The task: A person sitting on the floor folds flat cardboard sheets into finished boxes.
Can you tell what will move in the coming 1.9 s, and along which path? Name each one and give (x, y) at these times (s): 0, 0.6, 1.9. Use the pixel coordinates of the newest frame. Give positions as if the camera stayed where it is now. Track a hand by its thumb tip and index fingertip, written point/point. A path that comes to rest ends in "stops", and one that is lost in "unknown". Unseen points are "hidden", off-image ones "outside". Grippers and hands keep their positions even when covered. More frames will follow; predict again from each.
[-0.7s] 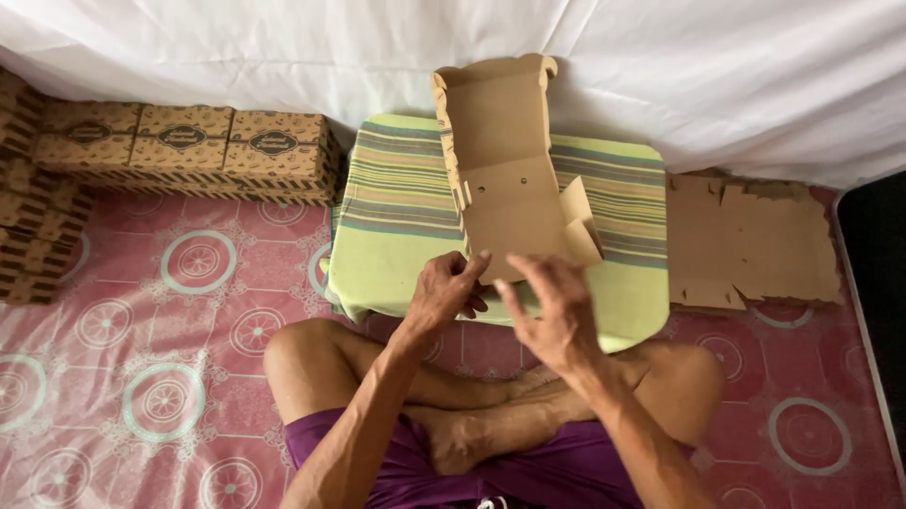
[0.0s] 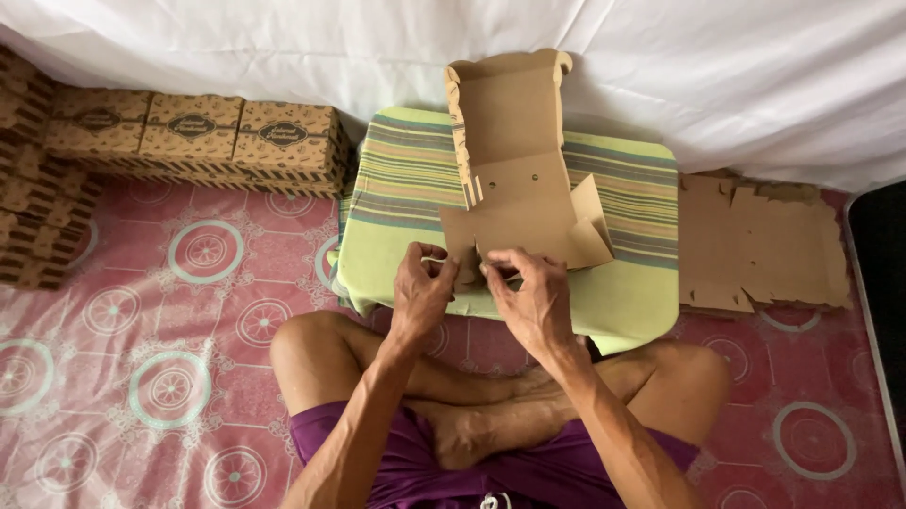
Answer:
left hand: (452, 259)/(444, 260) (467, 274)/(450, 265) (469, 263)/(474, 279)

